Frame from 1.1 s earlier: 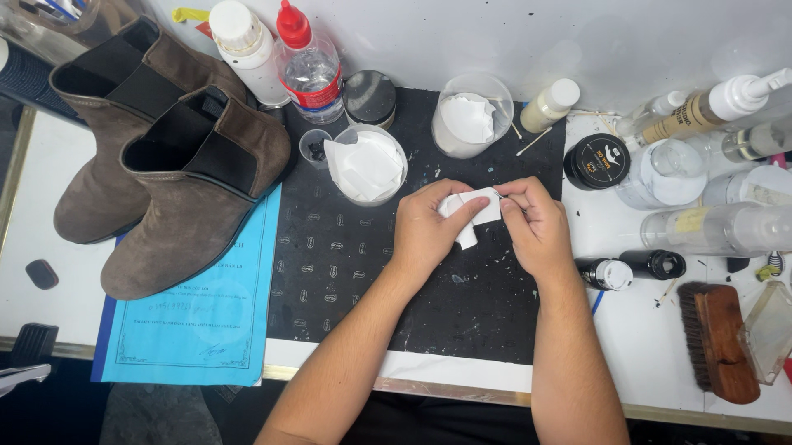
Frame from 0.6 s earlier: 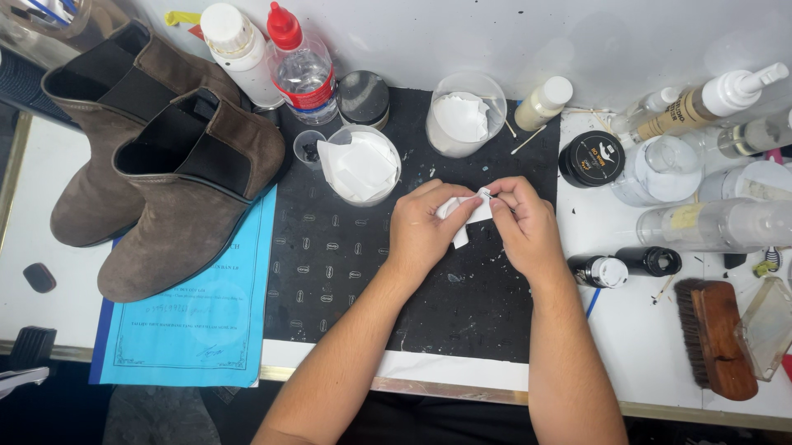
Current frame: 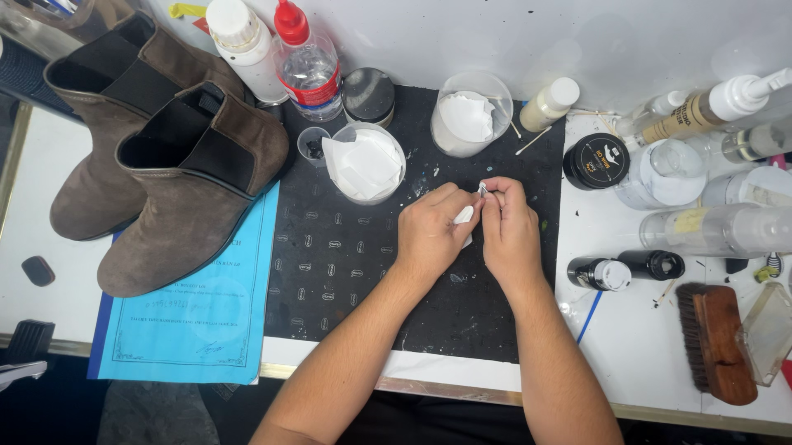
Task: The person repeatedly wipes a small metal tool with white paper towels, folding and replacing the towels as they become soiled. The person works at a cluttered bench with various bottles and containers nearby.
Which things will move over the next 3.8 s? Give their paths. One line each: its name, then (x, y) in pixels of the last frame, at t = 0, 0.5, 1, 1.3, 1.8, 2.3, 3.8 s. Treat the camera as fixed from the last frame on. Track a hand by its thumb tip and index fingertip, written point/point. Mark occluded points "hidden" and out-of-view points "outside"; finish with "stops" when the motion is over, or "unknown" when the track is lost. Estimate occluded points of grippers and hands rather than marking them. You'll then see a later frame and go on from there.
folded white paper towel: (467, 215) (448, 204) (457, 211) (462, 215) (474, 211) (473, 213) (460, 259)
thin white paper piece: hidden (466, 132) (371, 166) stops
small thin metal tool: (484, 192) (477, 186) (470, 180) (464, 176) hidden hidden (447, 187)
left hand: (482, 204)/(475, 201) (467, 199)/(456, 180) (465, 205)/(447, 185) (461, 192)/(461, 176) (477, 200)/(472, 167) (480, 202)/(476, 173) (466, 212)/(462, 199)
right hand: (489, 198)/(486, 187) (466, 180)/(469, 166) (389, 189)/(380, 176) (465, 182)/(459, 167) (502, 203)/(503, 182) (497, 201)/(494, 195) (440, 184)/(440, 176)

